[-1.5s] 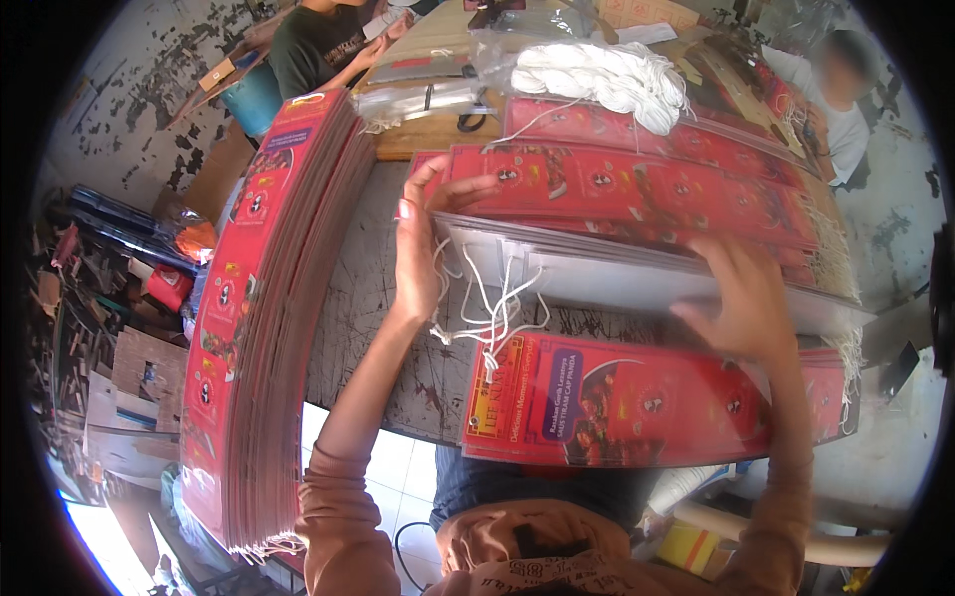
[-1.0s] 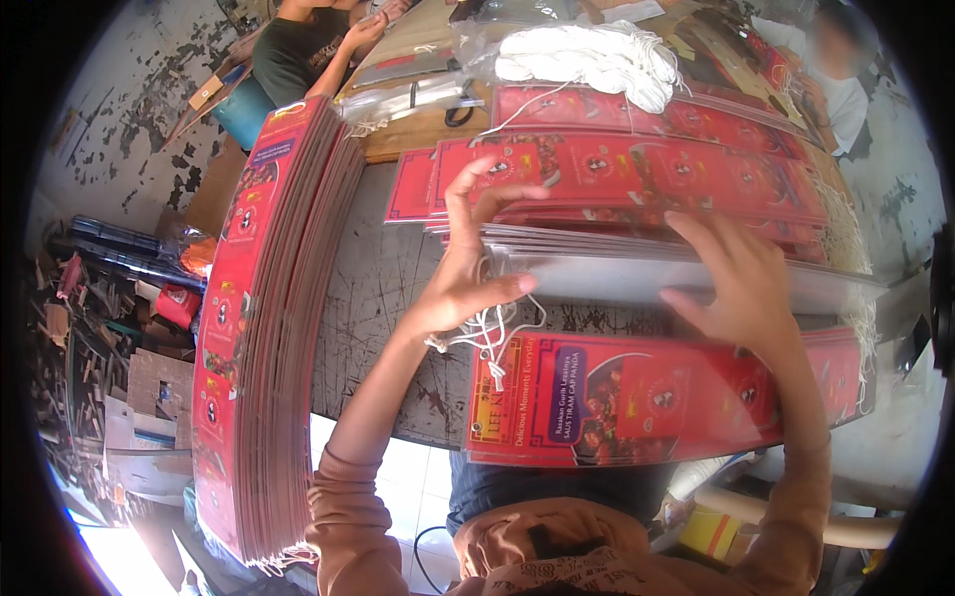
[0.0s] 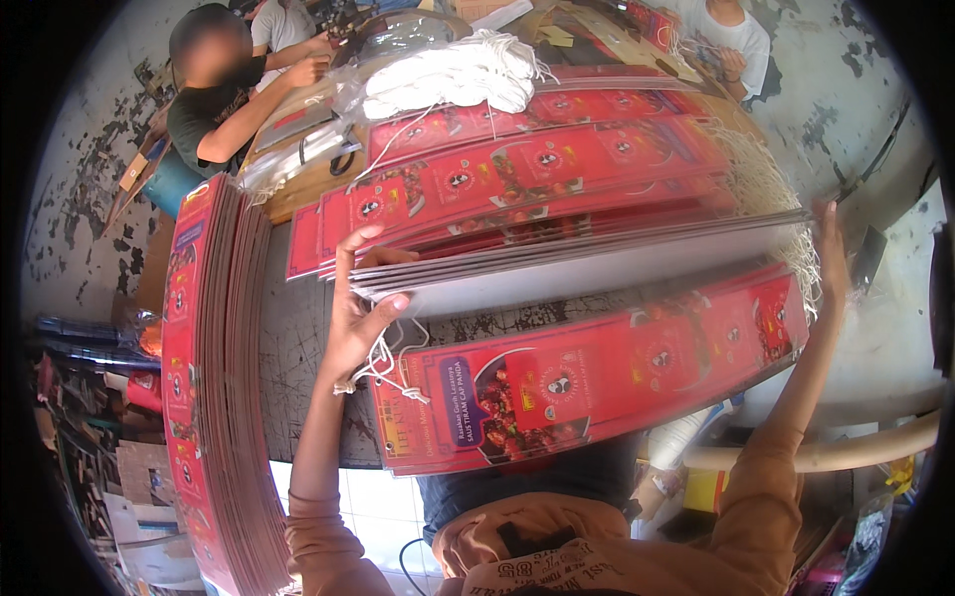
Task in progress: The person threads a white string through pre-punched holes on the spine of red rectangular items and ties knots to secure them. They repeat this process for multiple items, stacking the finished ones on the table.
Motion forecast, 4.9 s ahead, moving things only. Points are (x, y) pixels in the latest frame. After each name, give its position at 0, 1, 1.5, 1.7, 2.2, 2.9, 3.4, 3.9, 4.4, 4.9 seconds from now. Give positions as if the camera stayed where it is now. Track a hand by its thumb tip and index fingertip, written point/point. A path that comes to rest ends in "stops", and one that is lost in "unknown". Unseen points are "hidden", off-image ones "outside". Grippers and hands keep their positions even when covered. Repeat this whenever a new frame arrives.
bundle of red printed cards with strings: (589, 265) (494, 263) (497, 263) (501, 275) (497, 278) (493, 279) (490, 279) (464, 279) (483, 270) (468, 286)
left hand: (409, 295)/(376, 227) (276, 292)/(292, 285) (274, 289)/(289, 283) (269, 295)/(286, 289) (269, 297)/(286, 289) (270, 298)/(286, 292) (269, 301)/(288, 296) (298, 291)/(314, 284) (305, 282)/(321, 276) (393, 557)/(392, 481)
right hand: (827, 202)/(810, 194) (755, 182)/(773, 166) (556, 308)/(541, 290) (558, 312)/(538, 308) (554, 310)/(539, 308) (552, 305)/(538, 303) (550, 303)/(527, 297) (569, 269)/(546, 227) (622, 263)/(626, 218) (695, 301)/(683, 271)

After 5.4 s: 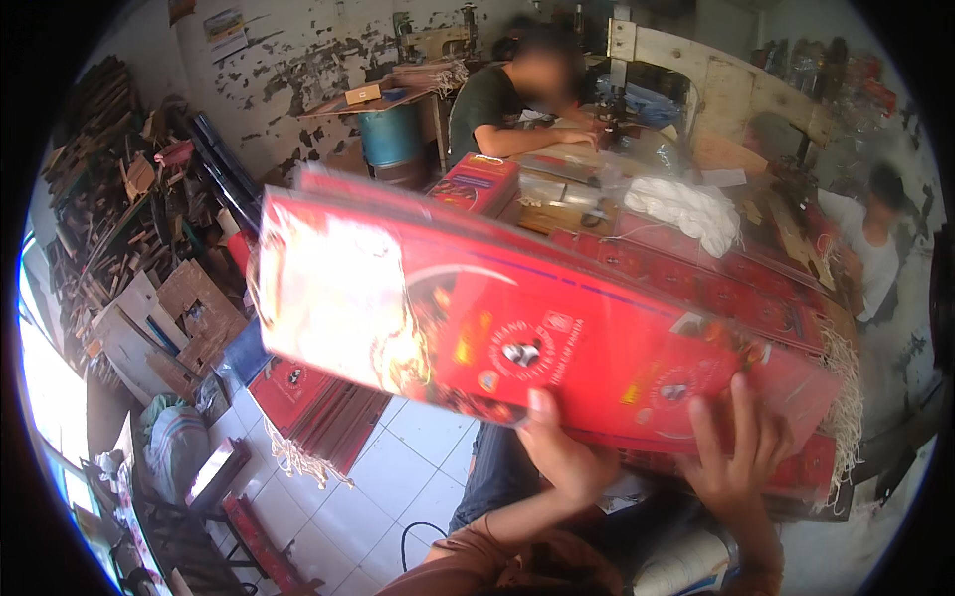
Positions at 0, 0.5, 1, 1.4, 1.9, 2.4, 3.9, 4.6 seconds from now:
bundle of red printed cards with strings: (575, 343) (609, 248) (606, 251) (398, 240) (370, 259) (376, 275) (355, 268) (355, 268)
white string: hidden hidden hidden hidden hidden hidden (278, 479) (365, 513)
left hand: (518, 400)/(535, 354) (535, 197)/(547, 173) (559, 154)/(559, 168) (361, 221)/(373, 225) (334, 264)/(342, 267) (329, 272)/(340, 269) (198, 496)/(204, 467) (486, 495)/(487, 446)
right hand: (691, 439)/(713, 397) (714, 412)/(717, 342) (632, 305)/(633, 268) (397, 268)/(421, 268) (355, 306)/(371, 306) (375, 309)/(383, 343) (458, 488)/(466, 483) (467, 507)/(458, 500)

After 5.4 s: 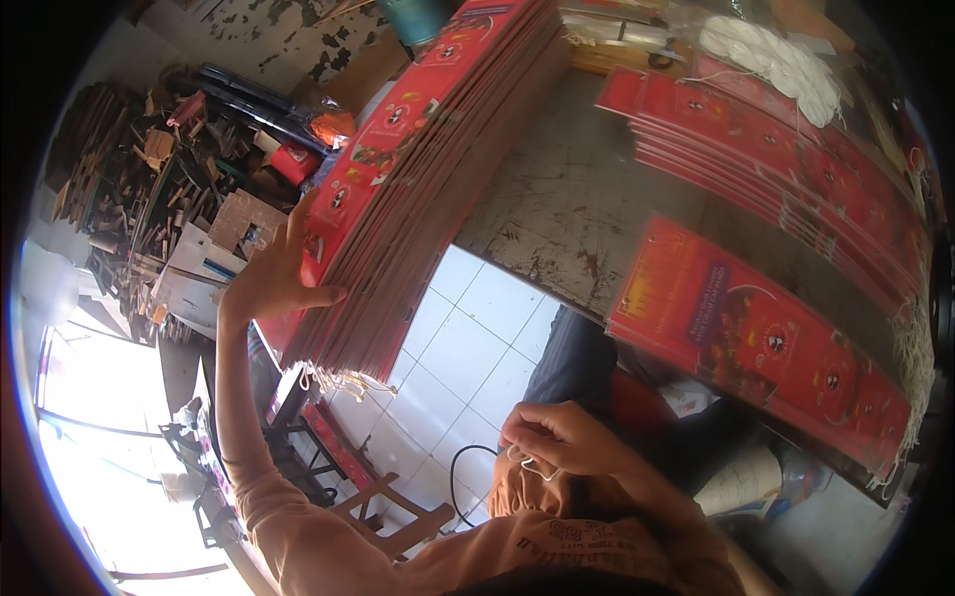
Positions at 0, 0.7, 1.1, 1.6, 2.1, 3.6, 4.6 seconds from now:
long red printed card: (768, 340) (768, 340) (768, 340) (768, 340) (768, 340) (751, 347) (748, 348)
white string: (534, 462) (612, 458) (660, 451) (725, 453) hidden (608, 338) (599, 340)
left hand: (332, 298)/(309, 186) (627, 464)/(648, 391) (627, 443)/(624, 425) (635, 422)/(631, 409) (596, 355)/(586, 356) (586, 351)/(594, 339) (584, 349)/(593, 337)
right hand: (514, 441)/(509, 446) (621, 441)/(618, 421) (685, 479)/(694, 469) (875, 465)/(848, 487) unknown

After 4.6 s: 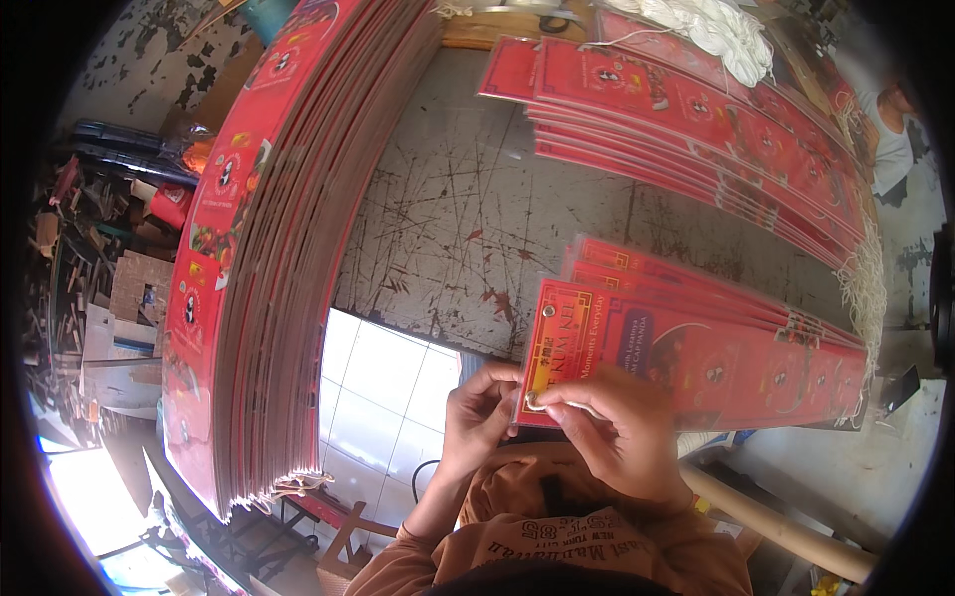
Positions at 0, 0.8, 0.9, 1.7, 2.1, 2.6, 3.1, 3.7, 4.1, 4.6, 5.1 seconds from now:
white string: (537, 402) (559, 407) (573, 413) (606, 398) (618, 429) (555, 412) (558, 412) (555, 411) (554, 409) (562, 424) (575, 434)
left hand: (517, 390)/(524, 373) (503, 385)/(508, 380) (484, 379)/(491, 379) (381, 384)/(383, 379) (451, 294)/(454, 273) (516, 313)/(524, 279) (529, 326)/(542, 287) (533, 325)/(541, 286) (530, 325)/(542, 285) (528, 322)/(534, 304) (521, 324)/(530, 306)
right hand: (557, 409)/(554, 393) (563, 419)/(572, 395) (607, 437)/(621, 414) (825, 352)/(806, 376) (839, 334)/(821, 348) (590, 324)/(595, 309) (582, 320)/(584, 300) (573, 333)/(572, 306) (566, 338)/(567, 317) (551, 330)/(570, 318) (574, 347)/(584, 292)

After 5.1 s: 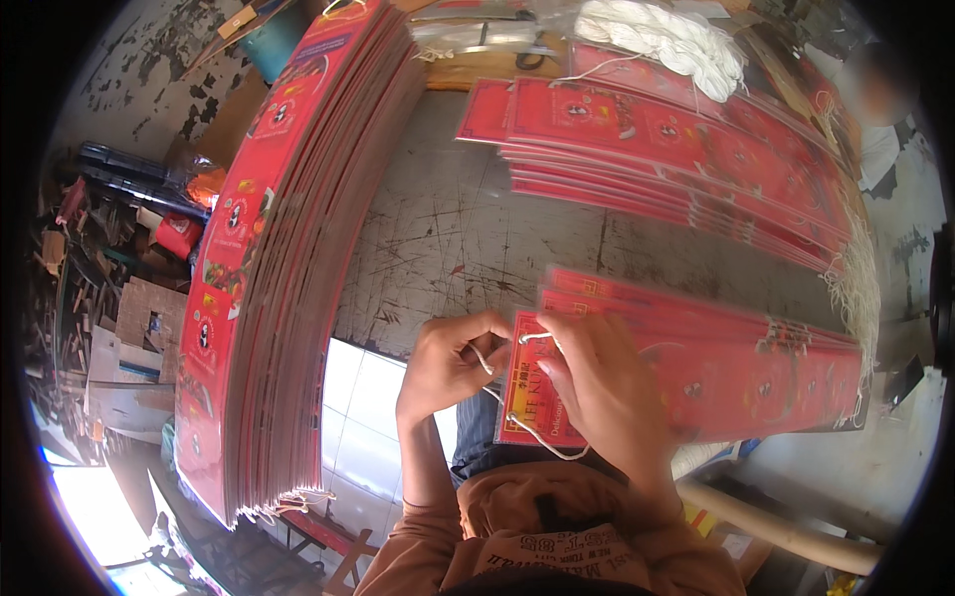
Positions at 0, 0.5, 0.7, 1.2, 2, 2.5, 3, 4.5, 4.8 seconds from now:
long red printed card: (694, 387) (691, 386) (691, 387) (688, 382) (684, 384) (684, 380) (695, 373) (708, 366) (708, 366)
white string: (555, 450) (531, 435) (531, 435) (516, 458) (479, 384) (505, 416) (532, 428) (577, 399) (561, 394)
left hand: (504, 350)/(510, 333) (503, 332)/(505, 324) (511, 332)/(507, 326) (498, 333)/(508, 317) (497, 333)/(497, 319) (505, 335)/(498, 328) (472, 301)/(470, 302) (620, 486)/(605, 475) (609, 484)/(588, 466)
right hand: (549, 369)/(554, 318) (540, 382)/(537, 329) (538, 381)/(536, 330) (503, 390)/(523, 326) (480, 424)/(506, 341) (512, 451)/(517, 354) (541, 449)/(564, 323) (638, 506)/(645, 499) (606, 490)/(611, 473)

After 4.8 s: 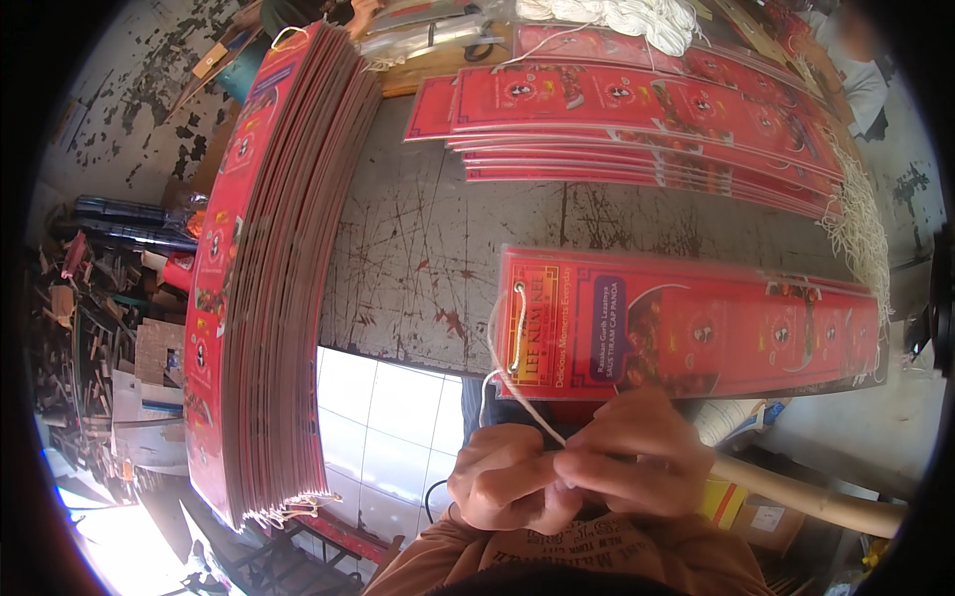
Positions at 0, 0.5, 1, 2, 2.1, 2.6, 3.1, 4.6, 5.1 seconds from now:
white string: (507, 375) (475, 337) (475, 332) (481, 329) (480, 328) (483, 364) (512, 355) (511, 336) (515, 330)
left hand: (581, 469)/(547, 450) (452, 572)/(400, 427) (460, 571)/(407, 417) (569, 417)/(574, 388) (571, 420)/(574, 392) (482, 442)/(531, 418) (520, 409)/(514, 401) (503, 363)/(482, 343) (526, 370)/(503, 359)
right hand: (562, 476)/(558, 457) (535, 440)/(543, 424) (534, 432)/(546, 411) (572, 405)/(588, 391) (574, 407)/(590, 393) (512, 478)/(513, 459) (513, 408)/(526, 394) (522, 376)/(521, 361) (533, 367)/(533, 351)

